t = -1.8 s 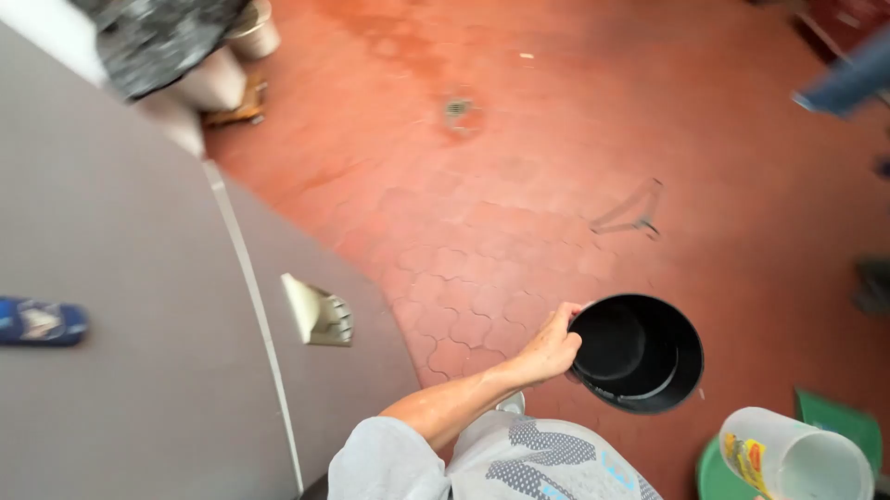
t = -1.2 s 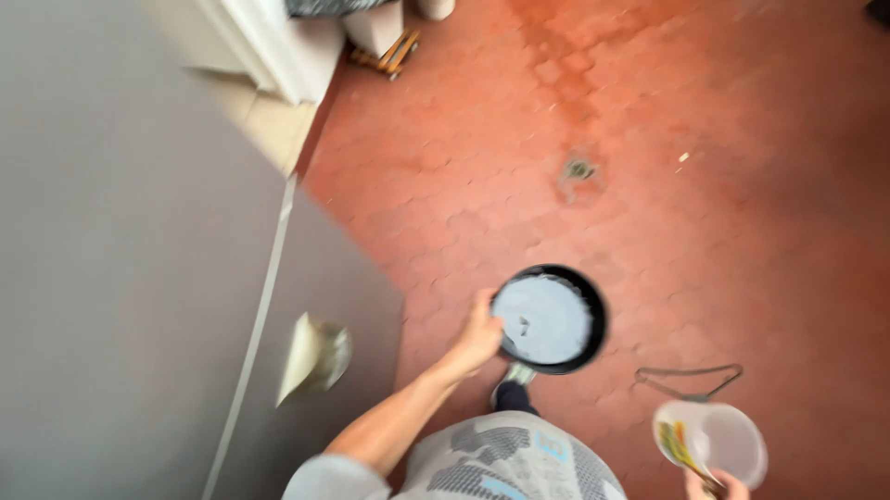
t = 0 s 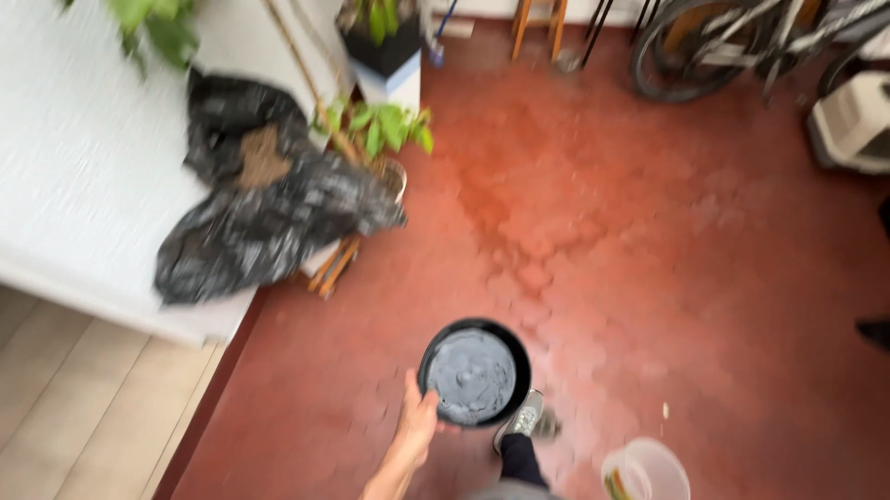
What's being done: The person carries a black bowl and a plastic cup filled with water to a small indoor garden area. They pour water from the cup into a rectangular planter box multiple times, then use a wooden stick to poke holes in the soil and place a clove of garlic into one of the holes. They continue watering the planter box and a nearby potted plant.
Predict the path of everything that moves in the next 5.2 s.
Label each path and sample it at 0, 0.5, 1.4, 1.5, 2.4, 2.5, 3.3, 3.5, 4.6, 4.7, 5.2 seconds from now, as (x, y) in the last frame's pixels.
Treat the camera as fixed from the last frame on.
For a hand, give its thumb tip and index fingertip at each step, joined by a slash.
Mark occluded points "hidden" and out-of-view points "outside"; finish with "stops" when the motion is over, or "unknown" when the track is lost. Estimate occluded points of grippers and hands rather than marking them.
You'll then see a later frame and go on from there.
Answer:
black bowl: (474, 372) (552, 190) (612, 23) (624, 7) outside outside outside outside outside stops
clear plastic cup with yellow label: (655, 440) (660, 226) (694, 141) (696, 135) outside outside outside outside outside outside outside
garlic bulb: (671, 482) (673, 255) hidden hidden hidden hidden hidden hidden hidden hidden outside
left hand: (433, 394)/(415, 370) (522, 209)/(513, 202) (588, 33)/(568, 38) (600, 21)/(595, 22) outside outside outside outside outside outside outside

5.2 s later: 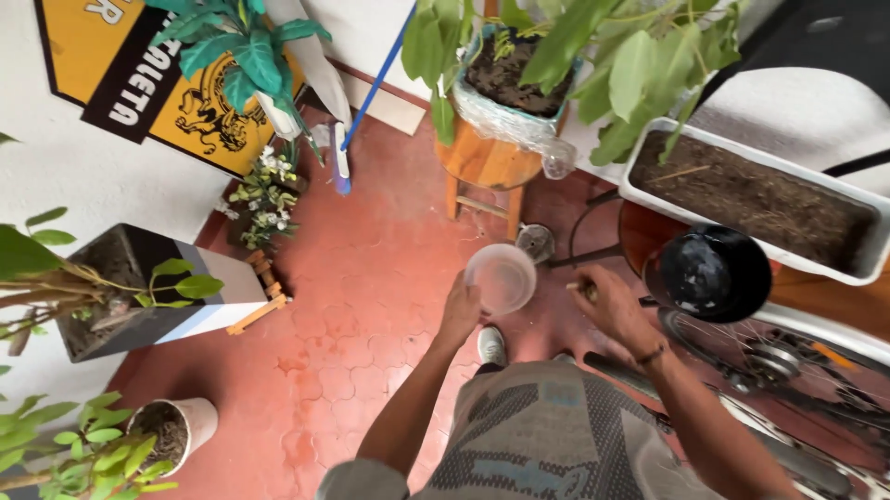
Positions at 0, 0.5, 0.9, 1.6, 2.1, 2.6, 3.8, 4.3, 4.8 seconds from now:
clear plastic cup with yellow label: (501, 279) (479, 295) (473, 284) (552, 264) (593, 279) (708, 279) (748, 272) (712, 269) (757, 266)
garlic bulb: (590, 290) hidden hidden (509, 163) stops
left hand: (477, 287)/(474, 271) (454, 297)/(452, 284) (454, 288)/(454, 282) (531, 259)/(534, 241) (567, 271)/(569, 260) (661, 260)/(679, 240) (643, 274)/(642, 263) (631, 286)/(633, 279) (642, 283)/(645, 278)
right hand: (572, 293)/(575, 273) (495, 177)/(502, 164) (486, 169)/(493, 159) (603, 291)/(602, 279) (676, 318)/(692, 309) (770, 329)/(755, 273) (713, 297)/(776, 274) (697, 282)/(746, 271) (796, 277)/(806, 279)

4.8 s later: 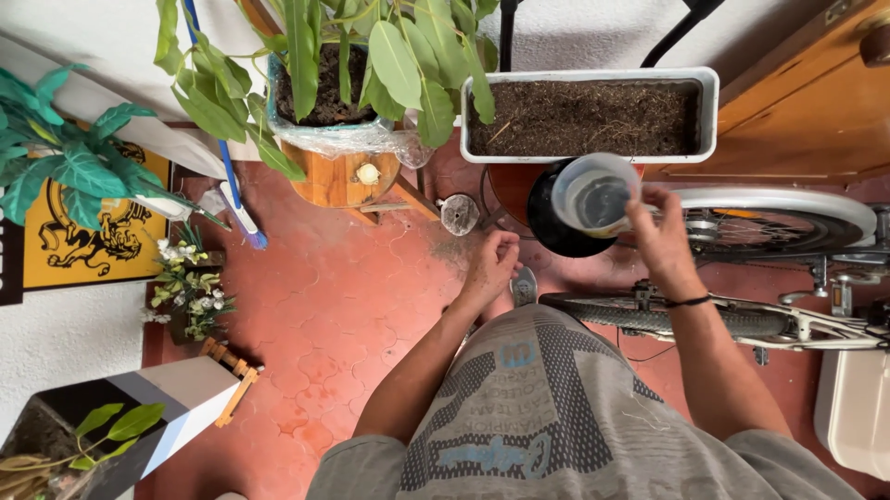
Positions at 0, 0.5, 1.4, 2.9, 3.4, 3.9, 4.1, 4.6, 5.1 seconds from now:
clear plastic cup with yellow label: (597, 194) (598, 107) (551, 85) (591, 79) (633, 84) (681, 87) (704, 85) (751, 83) (732, 91)
left hand: (516, 247)/(518, 240) (489, 262)/(492, 257) (445, 300)/(448, 293) (447, 296)/(451, 290) (450, 293)/(454, 287) stops
right hand: (626, 195)/(644, 186) (629, 108)/(649, 98) (558, 77)/(591, 55) (599, 72)/(635, 50) (644, 76)/(683, 59) (697, 76)/(742, 61) (721, 72)/(768, 60) (773, 74)/(824, 65) (746, 83)/(797, 69)

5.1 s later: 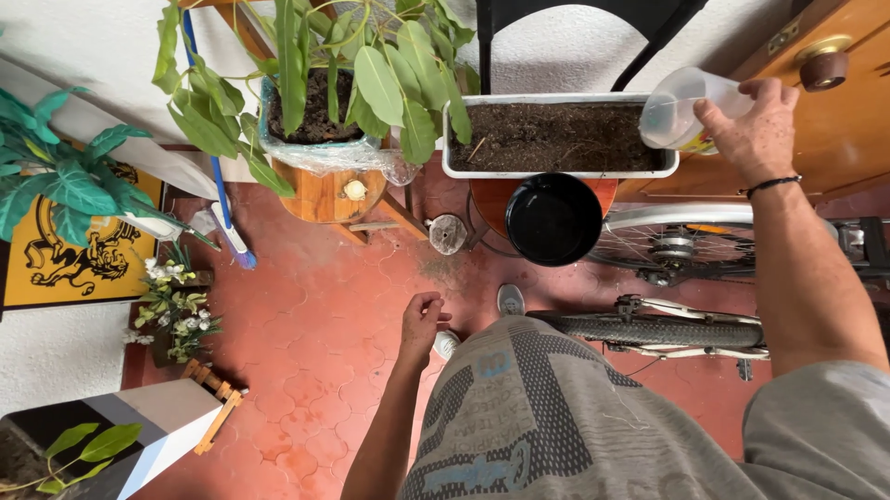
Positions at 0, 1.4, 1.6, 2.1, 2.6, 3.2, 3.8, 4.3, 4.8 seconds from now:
clear plastic cup with yellow label: (688, 110) (518, 113) (537, 118) (590, 128) (645, 127) (704, 116) (642, 97) (575, 204) (541, 218)
right hand: (700, 102)/(744, 90) (510, 107)/(545, 84) (529, 112)/(567, 89) (585, 124)/(627, 102) (639, 126)/(685, 101) (687, 121)/(743, 93) (620, 128)/(665, 85) (574, 244)/(590, 203) (535, 253)/(548, 214)

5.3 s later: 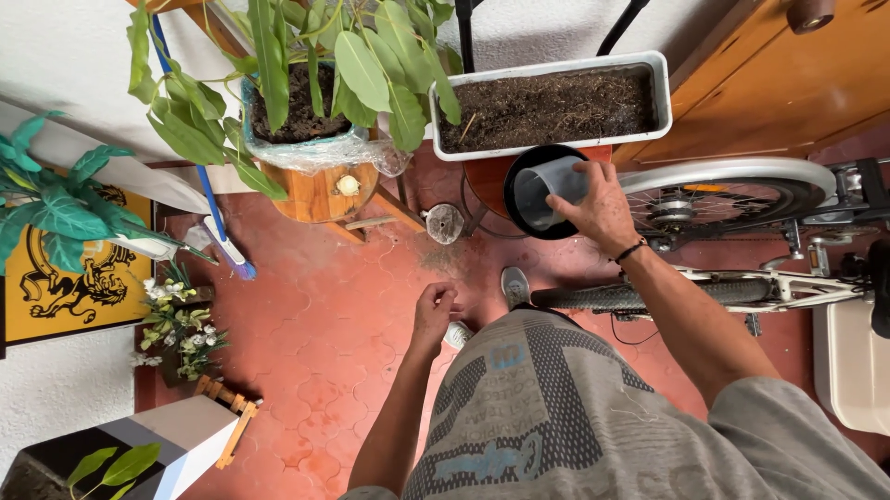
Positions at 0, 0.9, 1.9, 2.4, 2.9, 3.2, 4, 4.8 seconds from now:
clear plastic cup with yellow label: (551, 192) (555, 106) (508, 74) (525, 72) (566, 76) (592, 78) (592, 80) (518, 86)
left hand: (451, 290)/(451, 285) (442, 284)/(442, 281) (429, 294)/(432, 290) (430, 294)/(433, 289) (436, 290)/(439, 286) (439, 289)/(442, 285) (440, 287)/(442, 283) (437, 296)/(441, 290)
right hand: (549, 201)/(576, 167) (566, 101)/(601, 92) (499, 66)/(537, 51) (519, 63)/(557, 46) (564, 66)/(604, 51) (590, 67)/(631, 53) (589, 72)/(629, 52) (505, 83)/(542, 55)

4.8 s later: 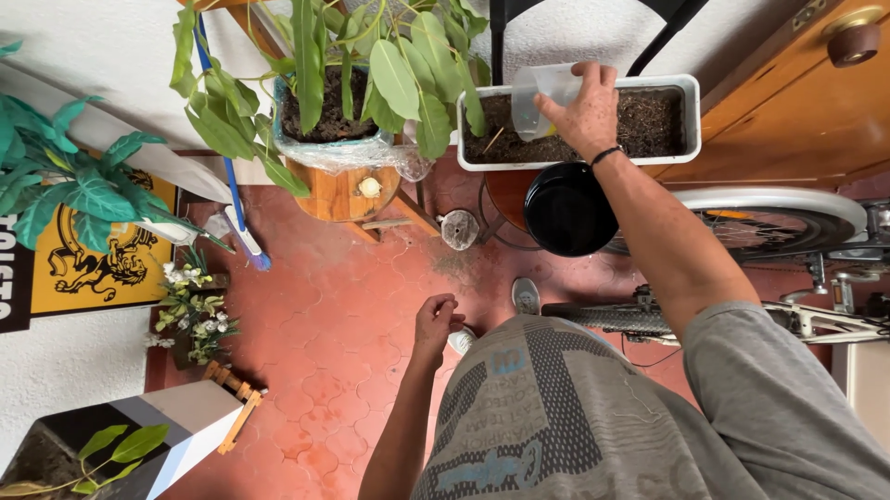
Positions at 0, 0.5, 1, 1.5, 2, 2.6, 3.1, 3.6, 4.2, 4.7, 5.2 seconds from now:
clear plastic cup with yellow label: (547, 101) (609, 102) (566, 111) (557, 113) (645, 112) (570, 197) (566, 200) (578, 200) (568, 107) (523, 82) (544, 67)
right hand: (534, 98)/(573, 72) (601, 101)/(641, 75) (558, 113)/(595, 80) (541, 129)/(578, 89) (628, 131)/(668, 88) (567, 235)/(578, 190) (557, 226)/(582, 189) (588, 203)/(622, 182) (580, 104)/(616, 94) (517, 74)/(559, 57) (541, 61)/(585, 44)

